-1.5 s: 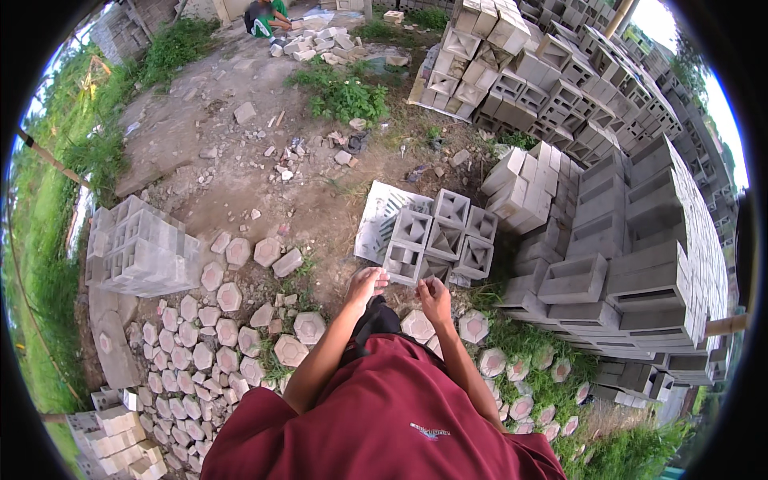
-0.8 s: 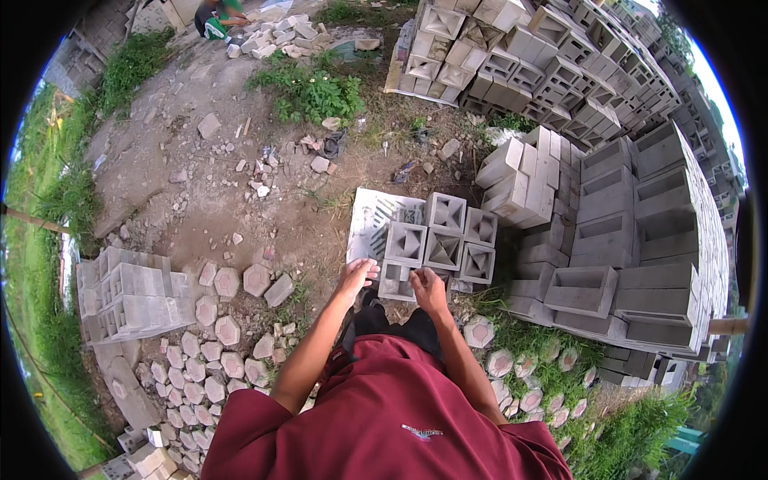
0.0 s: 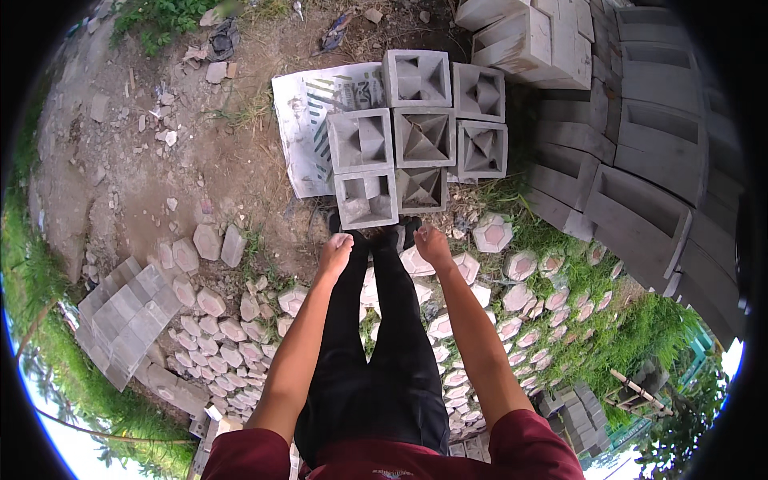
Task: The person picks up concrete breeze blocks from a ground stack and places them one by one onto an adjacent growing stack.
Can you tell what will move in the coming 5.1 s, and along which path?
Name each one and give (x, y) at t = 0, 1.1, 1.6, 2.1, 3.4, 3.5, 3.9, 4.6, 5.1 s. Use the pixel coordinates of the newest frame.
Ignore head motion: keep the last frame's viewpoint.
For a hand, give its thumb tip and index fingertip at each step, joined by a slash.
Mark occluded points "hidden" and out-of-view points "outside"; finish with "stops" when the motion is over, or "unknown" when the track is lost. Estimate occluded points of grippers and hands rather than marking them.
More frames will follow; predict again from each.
grey square concrete breeze block: (366, 199) (364, 206) (370, 207) (371, 234) (225, 367) (199, 382) (185, 400) (158, 410) (175, 417)
left hand: (352, 236)/(352, 237) (321, 188)/(333, 189) (327, 184)/(341, 185) (328, 222)/(345, 218) (183, 394)/(194, 373) (171, 408)/(177, 388) (186, 428)/(185, 410) (183, 445)/(177, 430) (200, 452)/(193, 440)
right hand: (416, 232)/(422, 230) (416, 174)/(398, 184) (403, 175)/(397, 179) (396, 189)/(390, 199) (199, 373)/(211, 354) (163, 394)/(178, 372) (132, 398)/(151, 384) (112, 399)/(129, 397) (135, 412)/(152, 410)

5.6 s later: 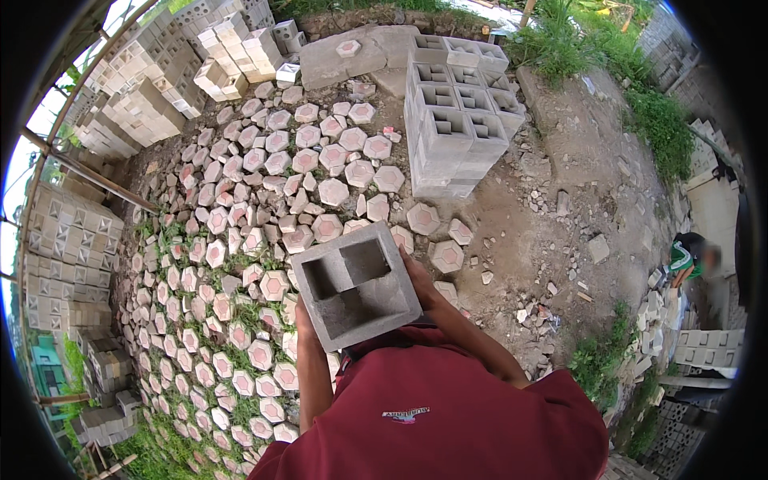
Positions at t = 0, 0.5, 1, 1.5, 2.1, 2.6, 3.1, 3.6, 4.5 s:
grey square concrete breeze block: (356, 286) (351, 226) (349, 136) (381, 84) (390, 68) (402, 55) (419, 64) (428, 63) (437, 78)
left hand: (306, 286)/(324, 276) (301, 228)/(316, 222) (306, 149)/(318, 146) (350, 70)/(359, 75) (380, 50)/(388, 59) (398, 40)/(404, 49) (421, 45)/(422, 56) (435, 43)/(431, 52) (416, 64)/(427, 71)
right hand: (404, 248)/(385, 255) (397, 188)/(377, 198) (379, 98)/(366, 112) (418, 73)/(404, 78) (423, 71)/(417, 70) (418, 55)/(417, 64) (429, 73)/(430, 77) (431, 78)/(431, 81) (441, 85)/(442, 91)

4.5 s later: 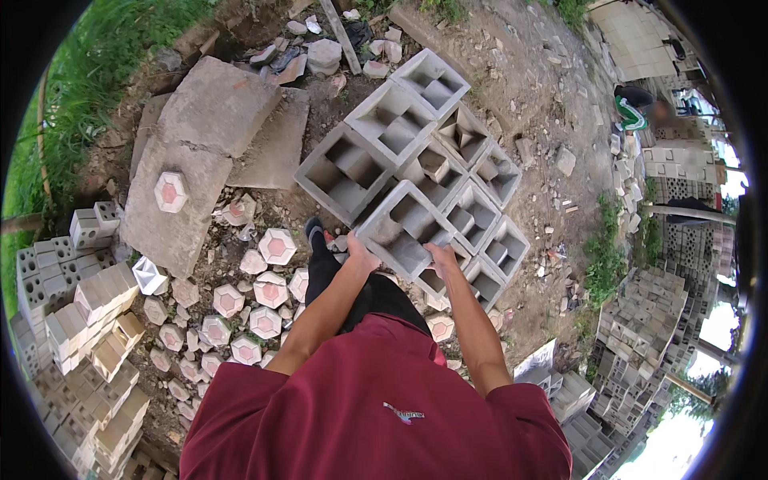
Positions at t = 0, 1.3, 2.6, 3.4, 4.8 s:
grey square concrete breeze block: (406, 229) (399, 223) (404, 221) (399, 219) (413, 265)
left hand: (353, 226)/(377, 220) (346, 223)/(366, 218) (347, 217)/(378, 211) (362, 222)/(360, 232) (416, 367)/(409, 366)
right hand: (425, 244)/(427, 243) (418, 236)/(421, 237) (404, 239)/(416, 240) (408, 242)/(419, 239) (409, 389)/(406, 384)

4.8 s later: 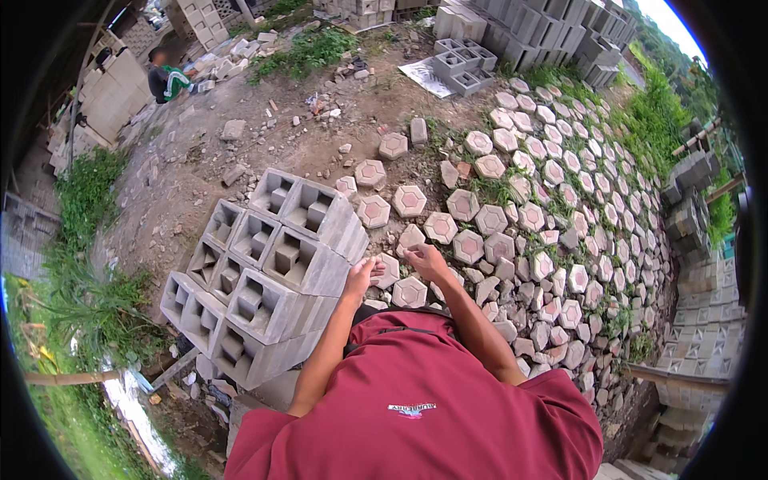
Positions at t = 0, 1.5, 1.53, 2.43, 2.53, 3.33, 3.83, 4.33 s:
left hand: (372, 258)/(380, 261) (478, 105)/(478, 112) (481, 105)/(480, 111) (477, 53)/(476, 58) (471, 43)/(470, 48) (433, 7)/(434, 12) outside/(439, 5) (437, 16)/(435, 21)
right hand: (406, 253)/(409, 253) (509, 108)/(512, 112) (511, 108)/(513, 112) (495, 58)/(498, 62) (491, 45)/(494, 49) (466, 17)/(468, 22) (458, 5)/(459, 10) (462, 29)/(460, 32)

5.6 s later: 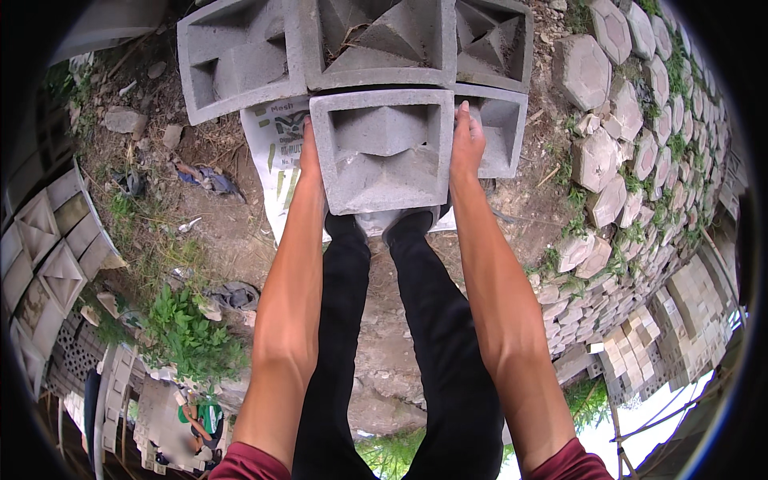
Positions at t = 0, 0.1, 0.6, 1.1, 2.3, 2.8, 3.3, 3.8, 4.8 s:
grey square concrete breeze block: (383, 150) (390, 148) (393, 262) hidden outside outside outside outside outside
left hand: (309, 115)/(337, 114) (312, 117)/(340, 119) (320, 206)/(344, 207) unknown
right hand: (468, 106)/(453, 116) (467, 106)/(450, 112) (472, 223)/(443, 221) unknown

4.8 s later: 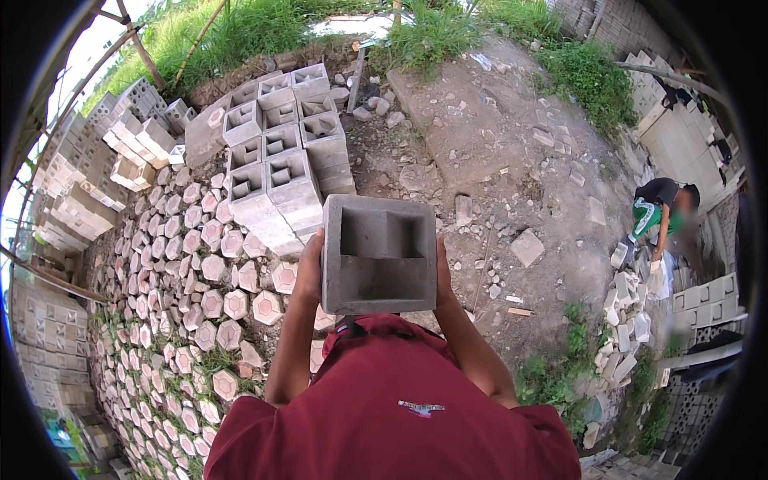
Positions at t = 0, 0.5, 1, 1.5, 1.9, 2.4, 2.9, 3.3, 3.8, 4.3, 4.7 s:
grey square concrete breeze block: (379, 254) (448, 167) (449, 119) (394, 109) (350, 108) (333, 111) (319, 113) (313, 115) (288, 116) (281, 114) (278, 116)
left hand: (318, 231)/(340, 232) (424, 133)/(424, 146) (425, 90)/(427, 101) (366, 95)/(369, 102) (318, 100)/(325, 104) (305, 97)/(307, 107) (268, 133)/(278, 134) (291, 126)/(295, 124) (267, 138)/(273, 134) (262, 135)/(266, 133) (258, 137)/(263, 134)
right hand: (442, 238)/(413, 235) (484, 169)/(473, 173) (473, 121)/(466, 127) (417, 104)/(413, 110) (372, 99)/(370, 106) (354, 105)/(351, 110) (337, 102)/(336, 105) (331, 111)/(332, 113) (303, 107)/(305, 109) (294, 106)/(297, 108) (291, 108)/(293, 110)

